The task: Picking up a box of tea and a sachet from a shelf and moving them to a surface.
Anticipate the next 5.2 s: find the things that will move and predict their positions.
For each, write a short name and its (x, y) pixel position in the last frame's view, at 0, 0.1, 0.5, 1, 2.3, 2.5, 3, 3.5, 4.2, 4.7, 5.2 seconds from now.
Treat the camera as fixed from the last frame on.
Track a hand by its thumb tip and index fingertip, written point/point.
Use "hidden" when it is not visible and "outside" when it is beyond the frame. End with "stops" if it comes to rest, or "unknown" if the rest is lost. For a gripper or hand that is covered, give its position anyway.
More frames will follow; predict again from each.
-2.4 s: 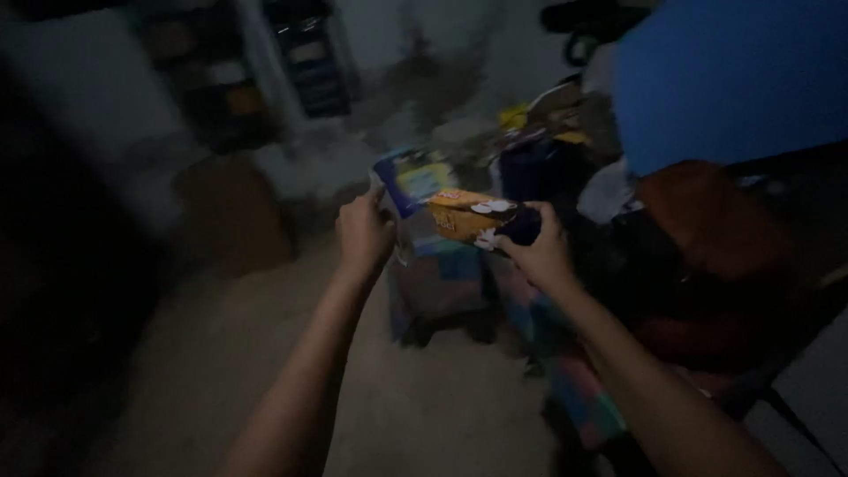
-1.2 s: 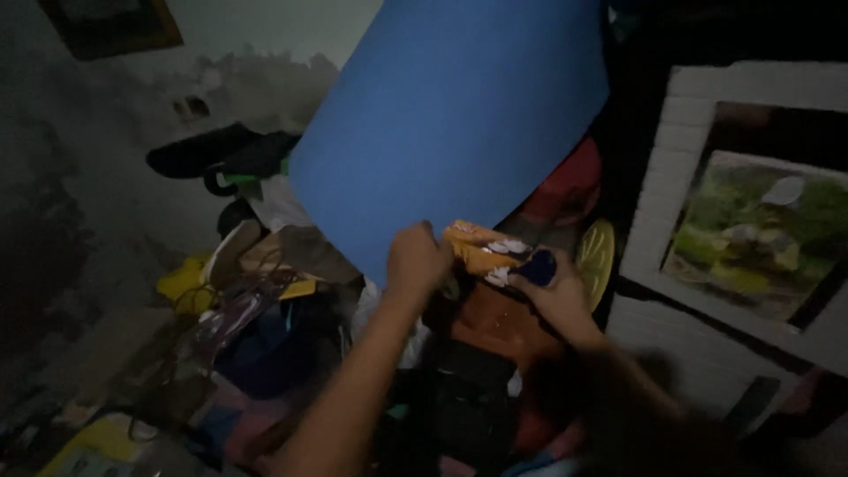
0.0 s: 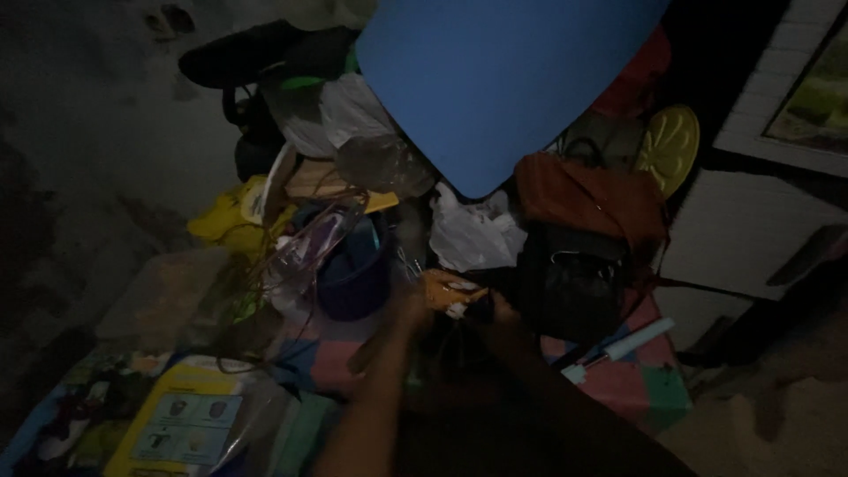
orange tea box: (453, 294) (451, 290) (436, 290) stops
dark cloth: (480, 310) (483, 301) (430, 282) (363, 348) (232, 332) (258, 331) (210, 313) (212, 367) (214, 337) (214, 325) (139, 367)
clear plastic container: (166, 294) (166, 294) (166, 294) (166, 294) (193, 307) (196, 307) (202, 279) (205, 266) stops
left hand: (428, 292)/(427, 278) (423, 272)/(434, 272) (399, 298)/(383, 286) (325, 348)/(329, 351) (178, 331)/(181, 330) (170, 317)/(181, 318) (237, 300)/(246, 288) (194, 390)/(191, 341) (246, 297)/(250, 300) (212, 278)/(225, 287) (138, 407)/(162, 353)
right hand: (467, 315)/(484, 290) (467, 310)/(489, 279) (421, 292)/(435, 274) (357, 341)/(355, 321) (228, 309)/(244, 328) (258, 308)/(269, 292) (210, 306)/(223, 303) (208, 376)/(230, 359) (207, 323)/(217, 326) (209, 316)/(222, 318) (138, 371)/(161, 353)

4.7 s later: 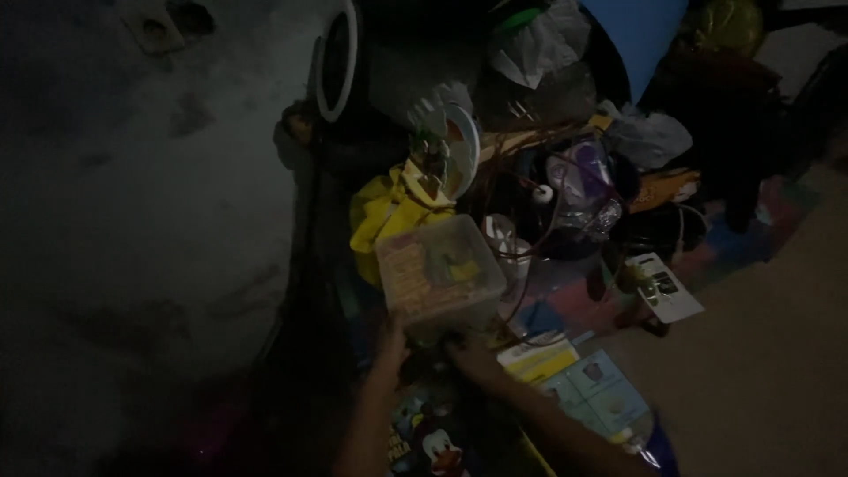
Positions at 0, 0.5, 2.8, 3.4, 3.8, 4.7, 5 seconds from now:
dark cloth: (448, 350) (427, 434) hidden (533, 310) (572, 284) (619, 387) (478, 441)
left hand: (399, 308)/(393, 320) outside/(393, 420) unknown
right hand: (444, 341)/(444, 341) (437, 436)/(434, 405) (561, 303)/(567, 306) (537, 320)/(535, 322) (563, 285)/(565, 278) (612, 349)/(615, 344) (501, 455)/(487, 434)

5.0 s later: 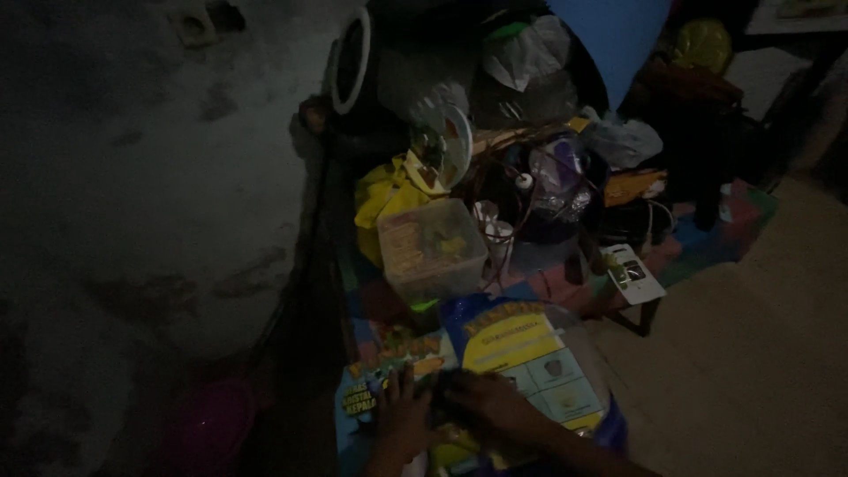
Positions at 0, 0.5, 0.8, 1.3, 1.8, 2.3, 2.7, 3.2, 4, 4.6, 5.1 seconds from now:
orange tea box: (635, 187) (635, 187) (635, 187) (635, 187) (635, 187) (635, 187) (635, 187) (635, 187) (635, 187) (633, 179) (607, 187)
white printed sachet: (631, 273) (631, 273) (631, 273) (631, 273) (635, 275) (606, 268) (405, 375) (413, 386) hidden hidden hidden
dark cloth: (450, 394) (523, 416) (489, 360) (626, 331) (645, 331) (640, 216) (443, 335) (498, 365) (559, 289) (670, 181) (647, 192)
left hand: (456, 436)/(433, 392) (461, 434)/(437, 367) (459, 433)/(436, 370) (480, 332)/(471, 327) (635, 263)/(640, 241) (608, 289)/(600, 251) (425, 391)/(410, 394) (417, 407)/(408, 413) (560, 251)/(515, 218) (626, 187)/(606, 174) (597, 195)/(591, 186)
right hand: (469, 404)/(459, 388) (536, 449)/(528, 434) (501, 376)/(499, 352) (614, 298)/(606, 297) (633, 298)/(629, 314) (650, 227)/(652, 225) (456, 337)/(448, 330) (493, 388)/(490, 355) (559, 271)/(550, 266) (668, 168)/(676, 170) (641, 184)/(644, 181)

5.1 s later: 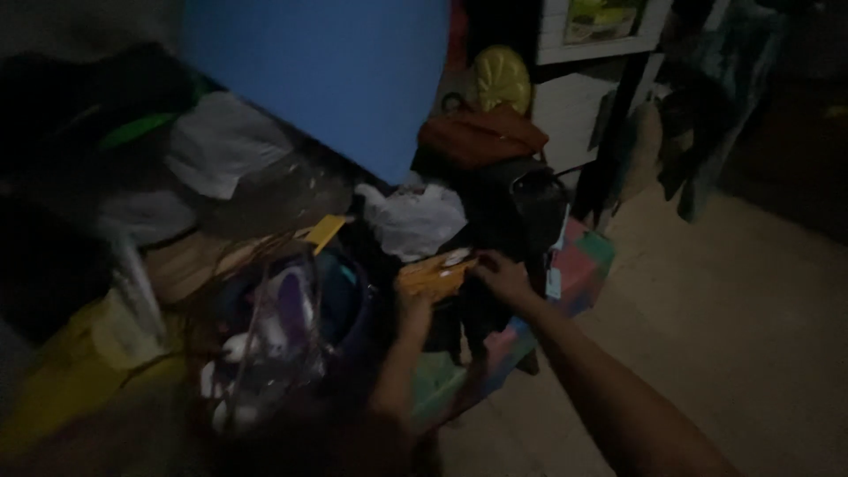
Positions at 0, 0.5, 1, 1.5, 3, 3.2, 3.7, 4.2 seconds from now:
orange tea box: (436, 276) (384, 444) outside outside outside stops
dark cloth: (482, 276) (469, 436) outside outside outside outside outside hidden
clear plastic container: outside outside outside outside outside outside outside (150, 467)
left hand: (428, 285)/(424, 270) outside/(313, 440) outside outside outside outside outside outside
right hand: (472, 269)/(479, 259) (450, 474)/(437, 385) outside outside outside outside outside (259, 431)/(280, 409)

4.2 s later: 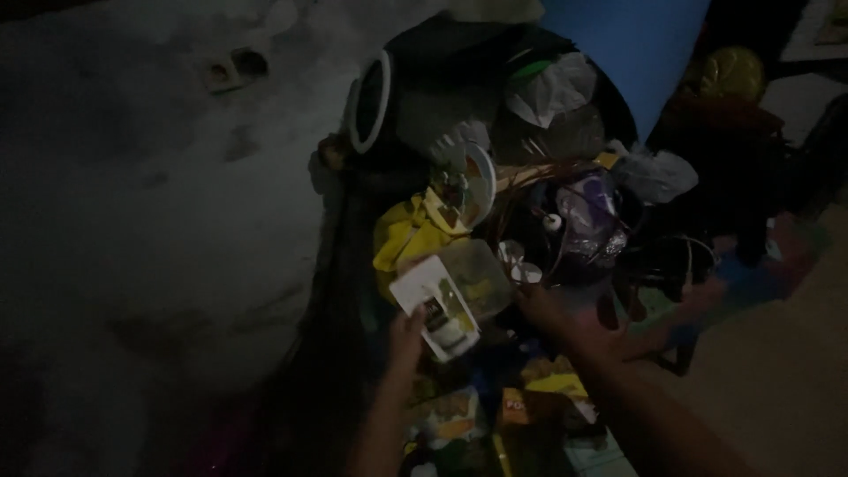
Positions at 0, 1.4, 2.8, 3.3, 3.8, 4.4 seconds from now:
white printed sachet: (436, 309) (433, 413) (455, 450) stops
dark cloth: hidden outside (598, 454) hidden hidden hidden
clear plastic container: (464, 284) (439, 440) (429, 408) stops
green-lidded container: (456, 333) (456, 333) (456, 333) (469, 304) (449, 276) (452, 295)
left hand: (420, 307)/(426, 308) (414, 411)/(410, 437) (340, 396)/(302, 388) (406, 307)/(412, 309) (428, 278)/(431, 285) (429, 316)/(431, 323)
right hand: (509, 293)/(515, 288) (530, 444)/(538, 431) (526, 337)/(518, 325) (459, 317)/(451, 308) (477, 301)/(475, 293) (493, 300)/(497, 294)

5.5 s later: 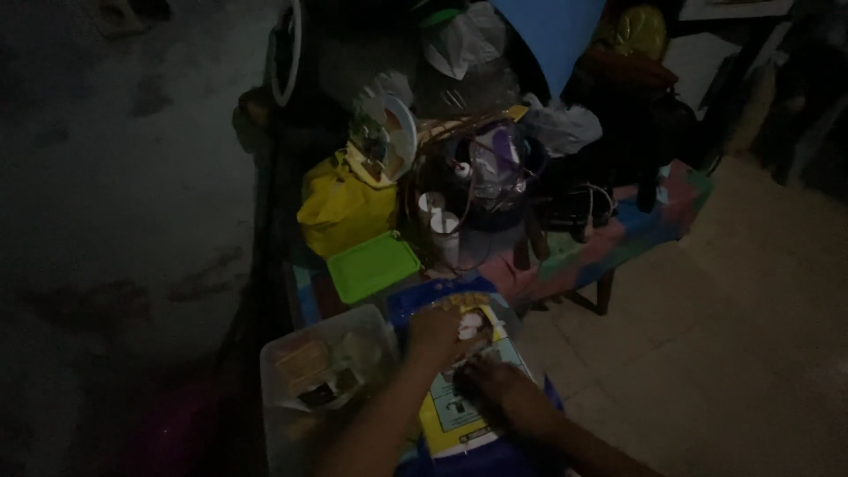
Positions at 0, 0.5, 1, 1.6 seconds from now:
orange tea box: (461, 329) (445, 319) hidden hidden
dark cloth: (473, 384) (438, 377) (474, 344) (471, 368)
left hand: (479, 344)/(461, 318) (445, 312)/(414, 279) (440, 351)/(420, 318) (447, 349)/(408, 323)
right hand: (473, 409)/(459, 376) (453, 341)/(444, 319) (483, 354)/(474, 332) (477, 401)/(470, 365)

